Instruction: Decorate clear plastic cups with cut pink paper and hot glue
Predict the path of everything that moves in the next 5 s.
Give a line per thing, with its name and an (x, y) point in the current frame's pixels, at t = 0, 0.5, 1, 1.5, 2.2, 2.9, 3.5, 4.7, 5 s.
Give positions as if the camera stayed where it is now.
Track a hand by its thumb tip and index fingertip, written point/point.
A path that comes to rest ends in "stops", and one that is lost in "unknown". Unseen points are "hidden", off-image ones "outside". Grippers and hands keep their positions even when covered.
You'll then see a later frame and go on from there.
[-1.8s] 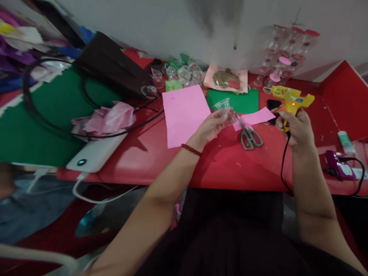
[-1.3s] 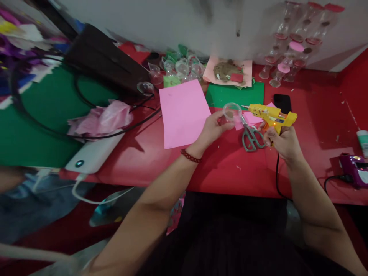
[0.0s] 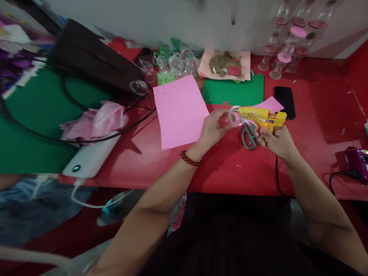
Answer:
clear plastic hourglass-shaped cup: (231, 119) (231, 119) (232, 118) (232, 117) (230, 114) (227, 112) (225, 110) (224, 108) (224, 107)
yellow hot glue gun: (262, 118) (263, 117) (265, 116) (266, 114) (268, 114) (268, 113) (268, 114) (263, 118) (262, 120)
left hand: (237, 125)/(233, 115) (237, 125)/(234, 117) (236, 126)/(233, 118) (234, 125)/(232, 118) (231, 123)/(230, 115) (229, 122)/(228, 112) (228, 120)/(227, 111) (226, 117)/(224, 109) (226, 117)/(223, 109)

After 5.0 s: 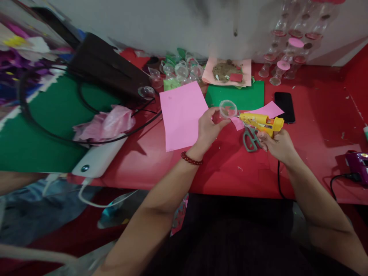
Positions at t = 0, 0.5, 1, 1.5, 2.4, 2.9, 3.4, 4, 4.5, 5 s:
clear plastic hourglass-shaped cup: (226, 111) (231, 117) (233, 120) (233, 119) (232, 118) (232, 118) (230, 115) (229, 113) (227, 111) (226, 111)
right hand: (254, 130)/(262, 141) (257, 131)/(256, 140) (257, 130)/(257, 140) (252, 131)/(258, 139) (252, 131)/(259, 140) (251, 132)/(257, 139) stops

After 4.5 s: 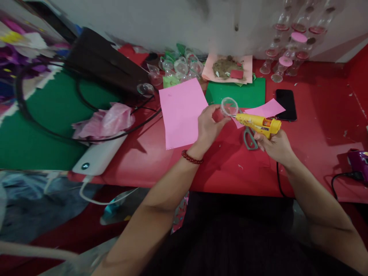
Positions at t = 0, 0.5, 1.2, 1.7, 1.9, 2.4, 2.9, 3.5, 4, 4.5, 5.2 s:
yellow hot glue gun: (259, 124) (260, 123) (261, 123) (264, 121) (264, 121) (264, 122) (267, 120) (268, 120) (269, 118) (274, 116) (306, 133)
right hand: (250, 132)/(257, 138) (250, 132)/(256, 137) (251, 131)/(259, 138) (253, 128)/(260, 137) (254, 128)/(260, 138) (252, 129)/(260, 138) (255, 125)/(264, 139) (255, 125)/(263, 140) (256, 124)/(264, 137) (263, 122)/(265, 138) (283, 141)/(293, 143)

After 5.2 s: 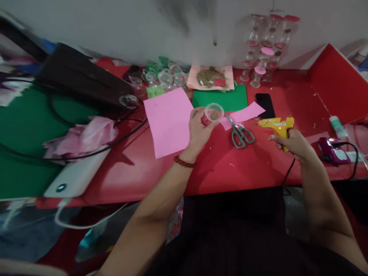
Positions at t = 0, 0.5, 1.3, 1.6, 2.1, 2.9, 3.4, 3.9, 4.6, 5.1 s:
clear plastic hourglass-shaped cup: (213, 114) (210, 111) (220, 132) (218, 136) (218, 136) (219, 138) (222, 138) stops
yellow hot glue gun: (278, 126) (287, 133) (294, 138) stops
small pink paper square: (253, 110) (253, 110) (240, 100) (221, 123) (220, 128) stops
left hand: (218, 121)/(213, 113) (219, 122)/(216, 113) (218, 139)/(220, 129) (208, 118)/(210, 116) (200, 105)/(204, 110) (219, 144)/(222, 128) (226, 140)/(226, 131) (225, 138)/(224, 132) (226, 143)/(227, 131) (227, 142)/(228, 130)
right hand: (265, 137)/(274, 138) (282, 128)/(285, 129) (244, 104)/(240, 110) (234, 125)/(224, 125) (238, 133)/(223, 125) (222, 139)/(222, 127) (226, 137)/(220, 137) (225, 137)/(218, 138) (220, 152)/(217, 129) (220, 153)/(216, 125)

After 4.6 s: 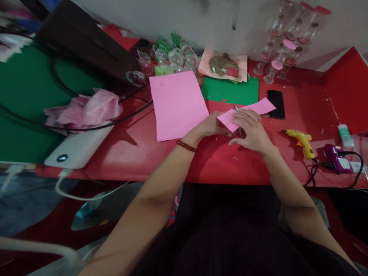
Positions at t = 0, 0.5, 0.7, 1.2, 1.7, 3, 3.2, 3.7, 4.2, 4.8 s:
clear plastic hourglass-shaped cup: (229, 130) (230, 131) (233, 126) (239, 128) (240, 122) (239, 123) (239, 122) (238, 122) (249, 119) (245, 124)
small pink paper square: (229, 120) (228, 119) (227, 110) (237, 114) (241, 108) (239, 108) (239, 108) (237, 108) (250, 105) (243, 112)
left hand: (233, 137)/(235, 125) (234, 136)/(235, 123) (232, 135)/(234, 125) (231, 135)/(236, 130) (235, 140)/(240, 106) (232, 138)/(234, 104) (232, 138)/(235, 104) (231, 139)/(232, 106) (241, 135)/(244, 101) (240, 111)/(239, 112)
right hand: (225, 144)/(226, 121) (226, 145)/(226, 116) (233, 142)/(246, 97) (227, 143)/(238, 106) (228, 135)/(244, 103) (231, 135)/(241, 110) (230, 134)/(240, 109) (230, 134)/(238, 109) (264, 106)/(250, 105) (248, 110)/(246, 117)

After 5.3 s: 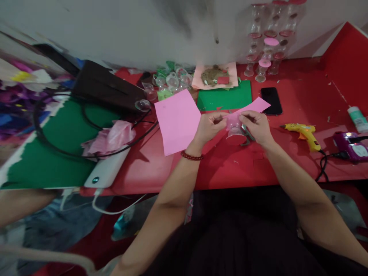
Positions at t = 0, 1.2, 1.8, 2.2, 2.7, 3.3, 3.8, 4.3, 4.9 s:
small pink paper square: (233, 119) (233, 115) (233, 113) (234, 116) (235, 118) (237, 115) stops
left hand: (229, 121)/(232, 121) (231, 117)/(229, 114) (227, 118)/(226, 111) (230, 121)/(230, 115) stops
right hand: (239, 117)/(238, 121) (238, 118)/(237, 119) (240, 118)/(237, 116) (245, 117)/(241, 117) (243, 120)/(241, 121) (246, 118)/(244, 120) stops

